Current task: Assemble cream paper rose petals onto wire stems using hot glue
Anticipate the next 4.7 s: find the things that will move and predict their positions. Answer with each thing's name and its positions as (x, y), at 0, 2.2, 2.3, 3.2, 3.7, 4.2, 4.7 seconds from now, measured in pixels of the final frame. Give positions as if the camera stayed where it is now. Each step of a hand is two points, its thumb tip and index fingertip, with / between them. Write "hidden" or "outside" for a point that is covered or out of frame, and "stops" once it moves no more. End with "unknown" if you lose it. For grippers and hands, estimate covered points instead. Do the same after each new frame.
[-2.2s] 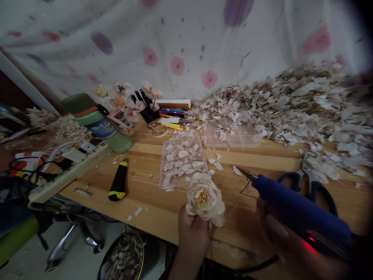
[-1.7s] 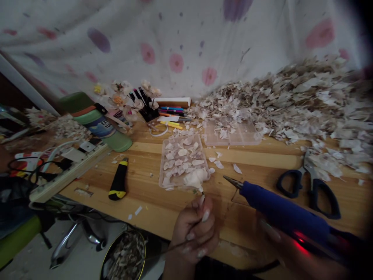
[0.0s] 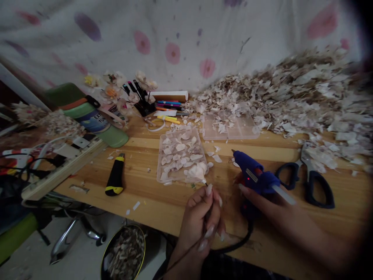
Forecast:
cream paper rose on wire stem: (199, 172) (203, 173) (202, 172) (209, 172) (207, 175) stops
blue hot glue gun: hidden (289, 207) (272, 208) (261, 211) (262, 206) (263, 208) (265, 207)
left hand: (210, 188)/(220, 202) (212, 202)/(211, 210) (212, 198)/(214, 206) (213, 195)/(220, 207) (214, 193)/(221, 208) (219, 195)/(225, 211) (220, 194)/(226, 210)

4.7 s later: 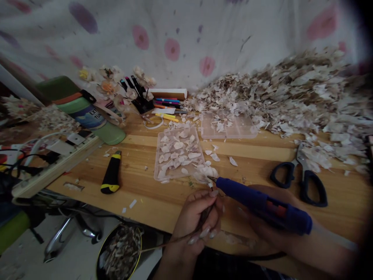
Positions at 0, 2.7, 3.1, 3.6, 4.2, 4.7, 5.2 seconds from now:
cream paper rose on wire stem: (206, 173) hidden (133, 187) (174, 170) (220, 168) (226, 166) (232, 174)
blue hot glue gun: (262, 205) (122, 152) (124, 155) stops
cream paper petal: (233, 161) (233, 161) (233, 161) (233, 161) (233, 161) (236, 162) (265, 168)
right hand: (243, 212)/(251, 220) (109, 167)/(129, 158) (236, 149)/(233, 150) (235, 165)/(231, 163) (254, 151)/(250, 153) (239, 160)/(238, 164) (269, 162)/(266, 166)

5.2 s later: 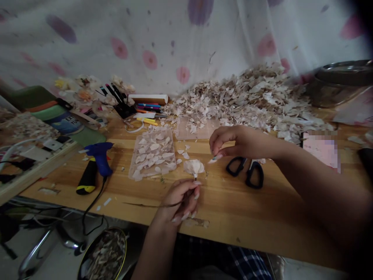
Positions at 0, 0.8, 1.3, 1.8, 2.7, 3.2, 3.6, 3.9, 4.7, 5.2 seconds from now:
cream paper rose on wire stem: (194, 168) (209, 180) (210, 182) (207, 178) (201, 172) stops
cream paper petal: (213, 160) (217, 176) (216, 177) hidden hidden hidden hidden hidden hidden hidden
left hand: (198, 183)/(196, 197) (210, 198)/(203, 211) (212, 199)/(202, 211) (206, 195)/(196, 208) (200, 186)/(192, 199) (200, 186)/(192, 200) (201, 187)/(193, 201) (200, 187)/(192, 200) (205, 188)/(195, 202) (207, 192)/(200, 204)
right hand: (216, 156)/(215, 159) (219, 169)/(217, 177) (219, 171)/(217, 174) (215, 163)/(211, 163) (205, 165)/(210, 165) (199, 163)/(206, 165) (199, 165)/(204, 164) (201, 162)/(200, 158) (207, 170)/(203, 177) (209, 170)/(206, 178)

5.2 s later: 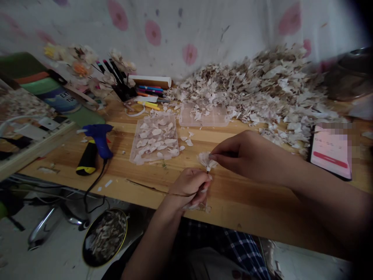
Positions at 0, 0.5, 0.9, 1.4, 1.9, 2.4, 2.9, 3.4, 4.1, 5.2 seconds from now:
cream paper rose on wire stem: (207, 162) (207, 160) (206, 163) (208, 163) (200, 174) (193, 176) (186, 167) (206, 161) (203, 160) (202, 160)
left hand: (210, 179)/(203, 190) (207, 176)/(198, 190) (204, 180)/(193, 194) (208, 182)/(197, 194) (202, 180)/(203, 189) (198, 186)/(195, 184) (201, 175)/(203, 189) (207, 177)/(202, 196) (208, 175)/(202, 192) (207, 174)/(202, 189)
right hand: (216, 157)/(211, 165) (221, 144)/(219, 149) (228, 164)/(231, 162) (217, 164)/(231, 162) (252, 128)/(247, 133) (233, 145)/(224, 159) (223, 158)/(218, 169) (209, 147)/(209, 146) (207, 158)/(207, 156) (208, 159)/(205, 160)

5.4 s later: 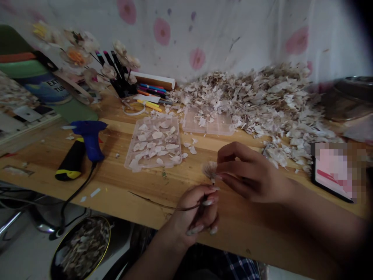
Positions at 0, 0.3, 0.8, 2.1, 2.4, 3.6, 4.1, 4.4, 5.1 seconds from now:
left hand: (212, 188)/(208, 207) (210, 188)/(205, 205) (211, 188)/(206, 204) (212, 190)/(207, 205) (211, 191)/(206, 206) (216, 193)/(209, 211) stops
right hand: (222, 177)/(216, 178) (228, 180)/(220, 185) (227, 177)/(221, 181) (222, 169)/(222, 169) (222, 168)/(223, 167) (229, 181)/(221, 183) (230, 178)/(221, 180) (232, 174)/(225, 177) (230, 183)/(222, 186)

